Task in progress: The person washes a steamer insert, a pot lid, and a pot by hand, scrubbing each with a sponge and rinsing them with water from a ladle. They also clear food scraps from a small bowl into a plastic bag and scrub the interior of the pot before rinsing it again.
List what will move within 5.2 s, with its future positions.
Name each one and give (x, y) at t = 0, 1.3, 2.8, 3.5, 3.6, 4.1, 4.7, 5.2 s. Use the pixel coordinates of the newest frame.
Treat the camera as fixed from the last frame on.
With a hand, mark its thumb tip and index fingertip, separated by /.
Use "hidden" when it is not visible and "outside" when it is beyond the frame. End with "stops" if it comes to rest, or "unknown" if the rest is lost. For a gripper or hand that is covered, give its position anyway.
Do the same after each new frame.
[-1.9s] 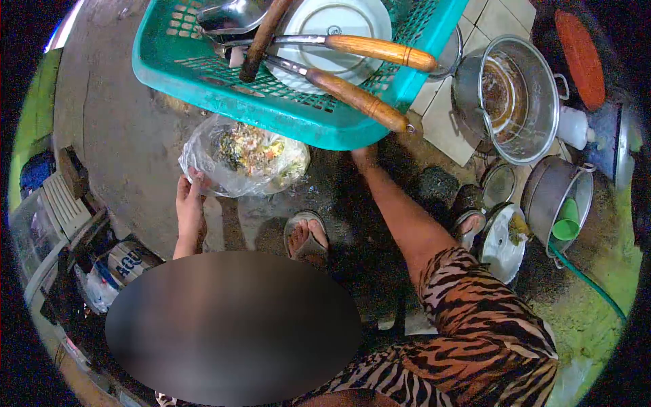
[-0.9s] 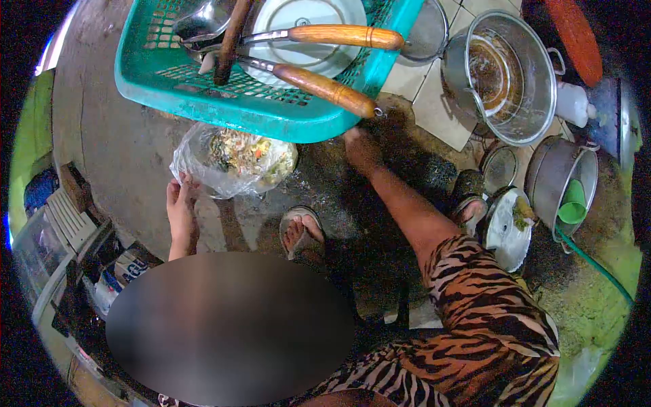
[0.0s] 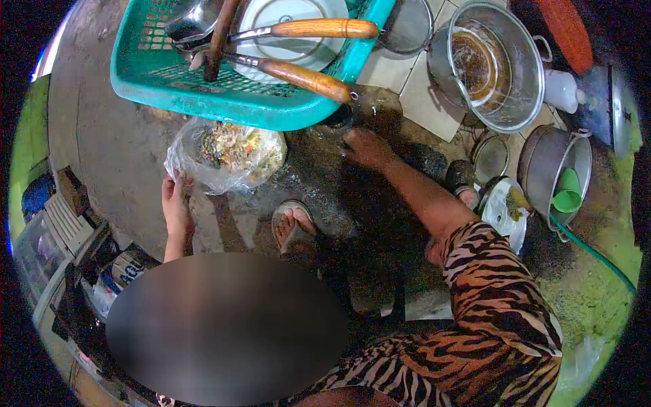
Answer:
dark round stone-like cover: (429, 165) (429, 165) (429, 165) (429, 165) (429, 165) (449, 161) (410, 147) (328, 121)
left hand: (181, 175)/(179, 169) (178, 182)/(181, 176) (179, 201)/(182, 196) (183, 199)/(186, 196) (184, 195)/(185, 193) (183, 191)/(187, 184) (179, 196)/(182, 187) (174, 201)/(179, 192)
right hand: (349, 144)/(349, 142) (236, 185)/(235, 179) (353, 119)/(357, 122) (353, 120)/(364, 124) (378, 127)/(384, 128) (437, 163)/(460, 151) (406, 153)/(417, 140) (321, 136)/(324, 101)

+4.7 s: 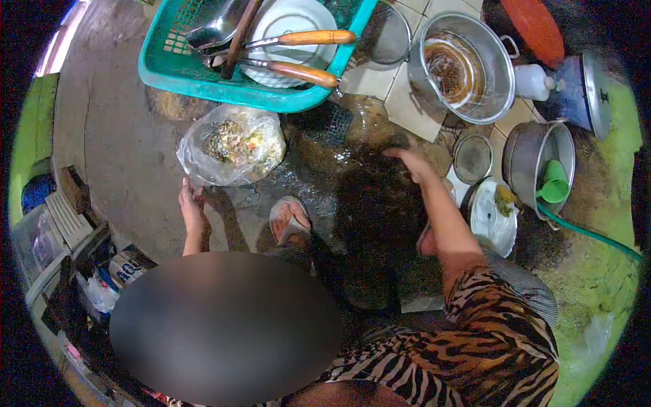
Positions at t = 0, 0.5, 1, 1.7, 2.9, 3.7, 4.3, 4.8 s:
clear plastic bag of food scraps: (232, 146) (232, 146) (227, 143) (241, 158) (241, 117) stops
green plastic water ladle: (554, 185) (554, 185) (554, 185) (554, 185) (554, 185) (554, 185) (552, 176) (523, 168)
aluminium pot with brown-stained bottom: (462, 68) (462, 68) (462, 68) (462, 68) (462, 68) (462, 68) (462, 68) (469, 86)
dark round stone-like cover: (397, 149) (319, 125) (326, 121) stops
left hand: (187, 183)/(189, 178) (182, 187)/(186, 182) (201, 166)/(177, 156) (225, 166)/(229, 156) (221, 177)/(194, 159) (121, 179)/(109, 192) (481, 164)/(487, 149) (488, 148)/(495, 138)
right hand: (392, 152)/(402, 142) (316, 138)/(318, 107) (263, 140)/(265, 126) (237, 168)/(229, 147) (490, 175)/(489, 176) (566, 243)/(563, 245) (563, 183)/(563, 180) (536, 187)/(535, 189)

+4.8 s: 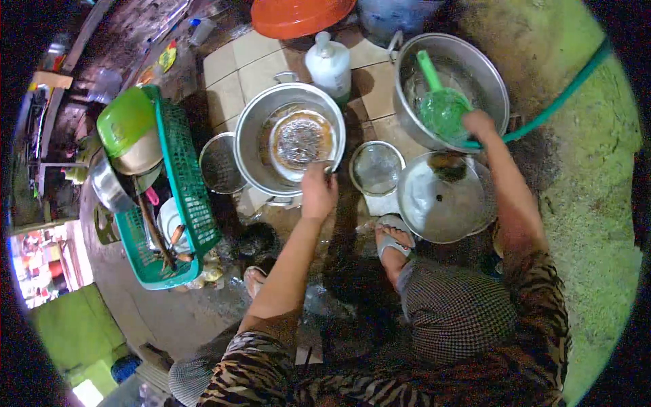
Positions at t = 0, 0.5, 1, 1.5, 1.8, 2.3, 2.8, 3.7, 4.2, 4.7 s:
green plastic water ladle: (445, 112) (334, 82) (222, 58) (427, 22) (461, 79) (423, 65) (233, 48) (457, 90) (425, 70) (269, 32)
aluminium pot with brown-stained bottom: (291, 139) (286, 141) (292, 153) (283, 146) (296, 160) (314, 159) (294, 152) stops
large metal mesh strainer bowl: (224, 163) (224, 163) (224, 163) (224, 163) (224, 163) (224, 163) (224, 163) (224, 163) (223, 151) (287, 137)
left hand: (331, 177)/(326, 164) (319, 148)/(325, 149) (279, 115)/(278, 116) (324, 164)/(320, 160) (227, 165)/(245, 160) (258, 158)/(269, 169) (286, 138)/(273, 132) (301, 178)/(299, 169) (231, 171)/(233, 169) (258, 105)/(263, 107)
right hand: (465, 118)/(469, 119) (334, 109)/(335, 106) (238, 77)/(238, 75) (427, 42)/(418, 46) (466, 99)/(468, 102) (418, 93)/(414, 89) (254, 82)/(251, 84) (459, 106)/(461, 105) (436, 94)/(434, 91) (305, 56)/(303, 53)

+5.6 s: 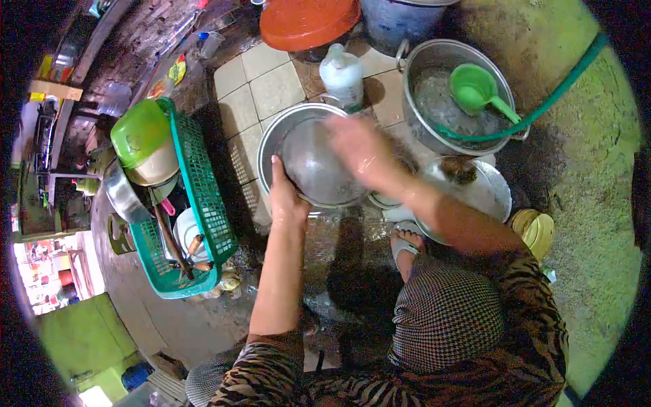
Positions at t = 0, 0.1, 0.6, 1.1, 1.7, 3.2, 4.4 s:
green plastic water ladle: (474, 88) (474, 88) (474, 88) (479, 97) (464, 97) (250, 77) (456, 99)
large metal mesh strainer bowl: (322, 161) (332, 163) (335, 144) (337, 160) (342, 163) (320, 151) (305, 140)
left hand: (279, 161)/(298, 157) (294, 157)/(313, 151) (281, 155)/(300, 147) (293, 160)/(309, 156) (301, 173)/(319, 165) (333, 182)/(328, 175) (309, 190)/(323, 172)
right hand: (336, 136)/(332, 120) (322, 157)/(319, 136) (432, 90)/(439, 83) (461, 114)/(463, 105) (467, 114)/(480, 109) (287, 97)/(280, 88) (462, 117)/(452, 122)

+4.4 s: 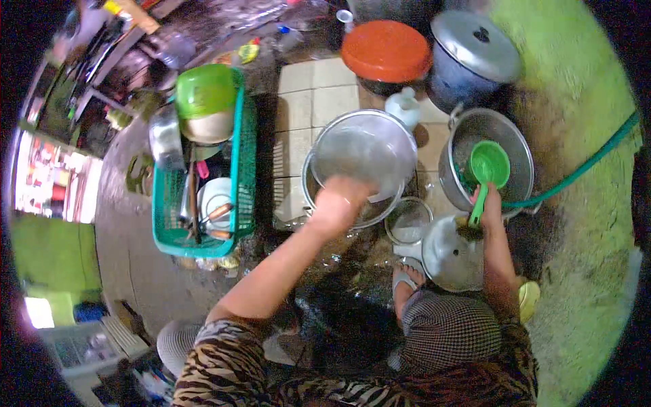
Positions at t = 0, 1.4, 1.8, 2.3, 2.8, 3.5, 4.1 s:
green plastic water ladle: (489, 164) (479, 163) (479, 164) (489, 170) (492, 163) (426, 131) (477, 112)
aluminium pot with brown-stained bottom: (352, 179) (352, 179) (347, 171) (336, 146) (339, 181) (358, 183) (338, 162)
large metal mesh strainer bowl: (363, 158) (181, 209) stops
left hand: (356, 199)/(371, 188) (293, 204)/(278, 187) (338, 216)/(339, 213) (359, 123)/(338, 116) (377, 132)/(341, 136) (385, 152)/(369, 147) (348, 157)/(328, 147)
right hand: (488, 181)/(478, 183) (480, 179)/(475, 186) (482, 182)/(476, 189) (488, 183)/(482, 189) (483, 181)/(484, 180) (432, 177)/(442, 167) (471, 136)/(473, 136)

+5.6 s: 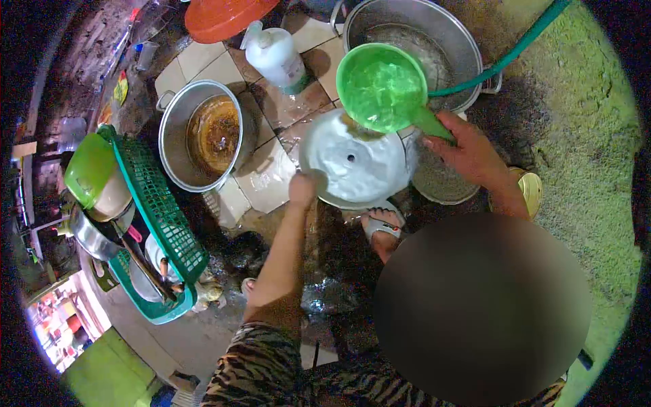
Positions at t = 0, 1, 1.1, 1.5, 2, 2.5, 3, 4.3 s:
green plastic water ladle: (382, 88) (359, 20) (405, 19) (391, 62) (365, 72) (426, 43) (394, 61) (413, 49)
metal pot lid with black knob: (352, 158) (309, 92) (313, 102) (328, 136) (324, 131) (317, 134) (317, 139) (329, 158)
yellow-green scouring sponge: (361, 128) (371, 116) stops
left hand: (314, 177)/(312, 178) (295, 118)/(273, 119) (302, 128)/(281, 118) (360, 168)/(342, 130) (362, 163)/(346, 127) (331, 160)/(311, 132) (280, 168)/(285, 161) (286, 188)/(297, 178)
right hand: (433, 138)/(434, 122) (398, 95)/(404, 91) (421, 74)/(425, 70) (413, 81)/(415, 80) (425, 134)/(426, 110) (431, 78)/(436, 71) (434, 93)/(432, 93) (298, 173)/(295, 153)

